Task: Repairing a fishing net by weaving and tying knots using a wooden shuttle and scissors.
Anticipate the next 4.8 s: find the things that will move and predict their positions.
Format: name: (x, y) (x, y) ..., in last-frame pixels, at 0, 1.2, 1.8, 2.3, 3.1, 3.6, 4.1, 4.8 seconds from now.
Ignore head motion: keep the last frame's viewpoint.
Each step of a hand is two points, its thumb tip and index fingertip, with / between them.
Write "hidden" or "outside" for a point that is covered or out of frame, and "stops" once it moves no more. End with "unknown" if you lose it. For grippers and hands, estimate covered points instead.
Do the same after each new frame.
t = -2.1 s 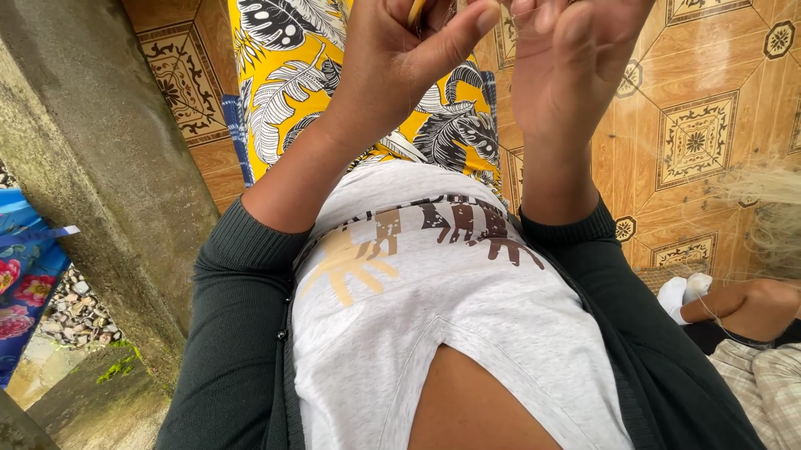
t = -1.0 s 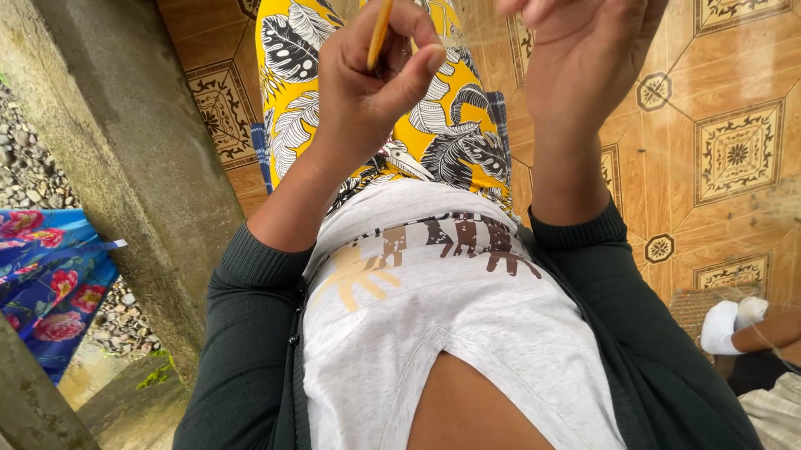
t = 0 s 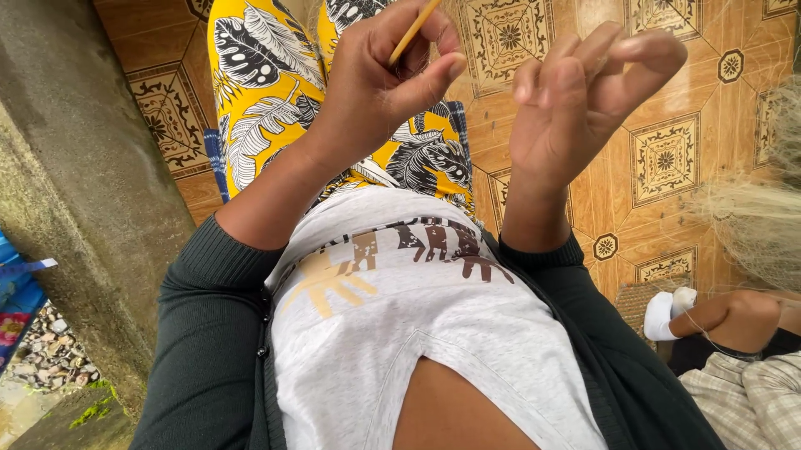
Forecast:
wooden netting shuttle: (412, 34) (420, 41) (435, 51) (411, 60) (409, 79) (382, 76) (391, 75) (396, 73)
translucent fishing net: (491, 65) (500, 63) (496, 70) (480, 69) (471, 67) (449, 70) (455, 63) (458, 62)
left hand: (467, 59)/(443, 67) (484, 46)/(469, 65) (491, 69)/(472, 74) (443, 58)/(457, 61) (439, 82)/(446, 88) (413, 68)/(420, 78) (413, 69)/(431, 76) (422, 68)/(437, 72)
right hand: (567, 53)/(617, 61) (513, 65)/(528, 75) (515, 69)/(505, 81) (544, 72)/(505, 82) (506, 54)/(514, 92) (475, 43)/(504, 69) (472, 51)/(492, 75) (478, 43)/(495, 64)

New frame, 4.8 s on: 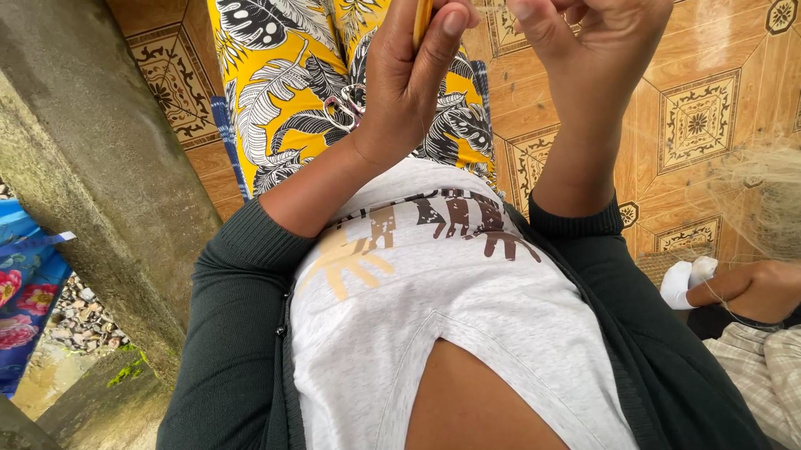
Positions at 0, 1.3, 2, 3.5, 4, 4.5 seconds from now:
wooden netting shuttle: (422, 22) outside outside (461, 27) outside outside
translucent fishing net: (493, 8) outside outside (513, 16) outside (562, 13)
left hand: (454, 15)/(469, 19) outside outside/(473, 2) (437, 18)/(447, 14) outside outside
right hand: outside/(533, 10) outside outside outside outside (566, 16)/(555, 7)

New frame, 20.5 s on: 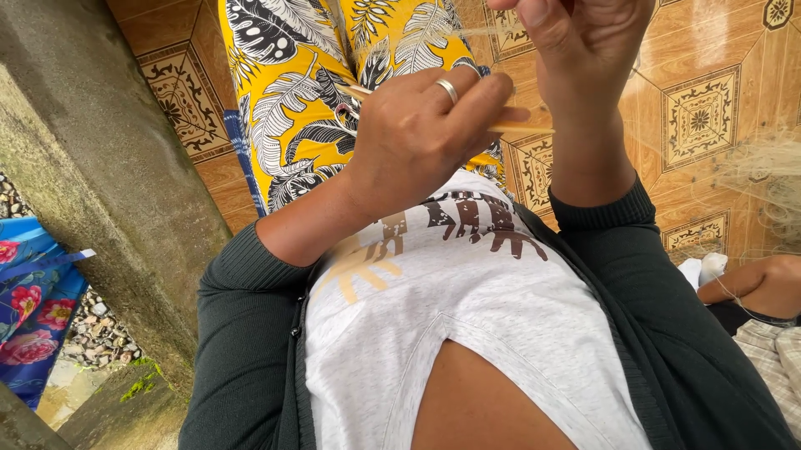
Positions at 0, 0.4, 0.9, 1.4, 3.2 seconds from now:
wooden netting shuttle: (451, 112) (451, 16) outside (486, 55) (448, 27)
translucent fishing net: hidden (502, 12) (506, 10) (517, 15) (538, 15)
left hand: (501, 97)/(486, 100) (459, 5)/(456, 12) outside (496, 30)/(498, 21) (470, 8)/(503, 10)

